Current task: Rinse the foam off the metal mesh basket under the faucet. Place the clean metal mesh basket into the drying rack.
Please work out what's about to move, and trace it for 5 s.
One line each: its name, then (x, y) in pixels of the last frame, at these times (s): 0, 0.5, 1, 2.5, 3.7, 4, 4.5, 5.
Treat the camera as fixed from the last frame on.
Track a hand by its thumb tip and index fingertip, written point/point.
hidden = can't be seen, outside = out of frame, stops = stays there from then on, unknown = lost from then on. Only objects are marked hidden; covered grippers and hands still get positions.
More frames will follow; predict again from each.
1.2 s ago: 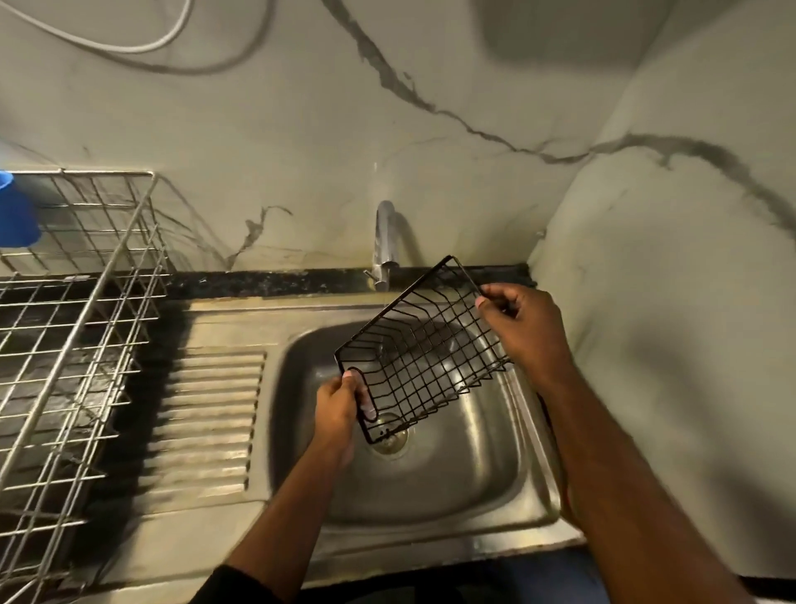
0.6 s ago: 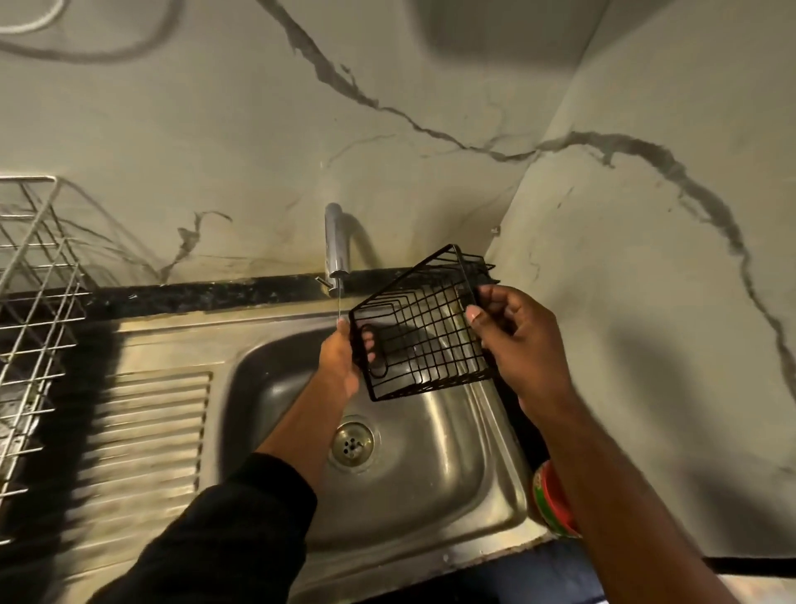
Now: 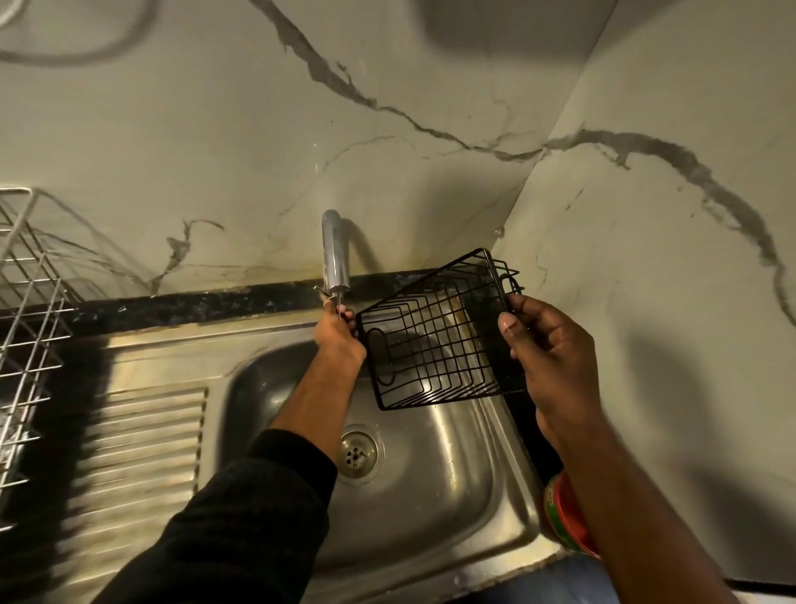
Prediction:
black wire mesh basket: (438, 336) (360, 360) (282, 399) (288, 386) (315, 376) (305, 364) (307, 373) (319, 395)
left hand: (335, 301)/(348, 306) (257, 355)/(292, 367) (127, 387)/(163, 398) (223, 441)/(198, 437) (239, 400)/(254, 408) (234, 391)/(248, 398) (230, 399)/(241, 400) (225, 426)/(237, 430)
right hand: (505, 319)/(511, 294) (438, 316)/(434, 302) (368, 330)/(360, 340) (371, 359)/(369, 359) (332, 289)/(329, 284) (318, 287)/(311, 292) (347, 290)/(342, 278) (382, 332)/(393, 330)

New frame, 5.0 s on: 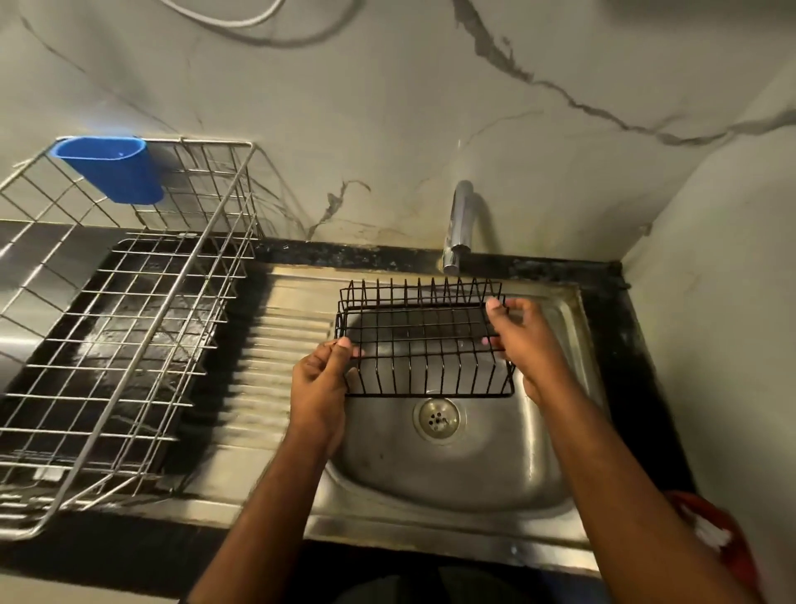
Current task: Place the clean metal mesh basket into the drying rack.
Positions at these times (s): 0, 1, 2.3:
black wire mesh basket: (424, 340) (262, 311) (75, 220)
left hand: (347, 343)/(356, 348) (138, 329)/(159, 327) (12, 248)/(7, 263)
right hand: (492, 299)/(502, 302) (403, 286)/(423, 252) (120, 216)/(179, 181)

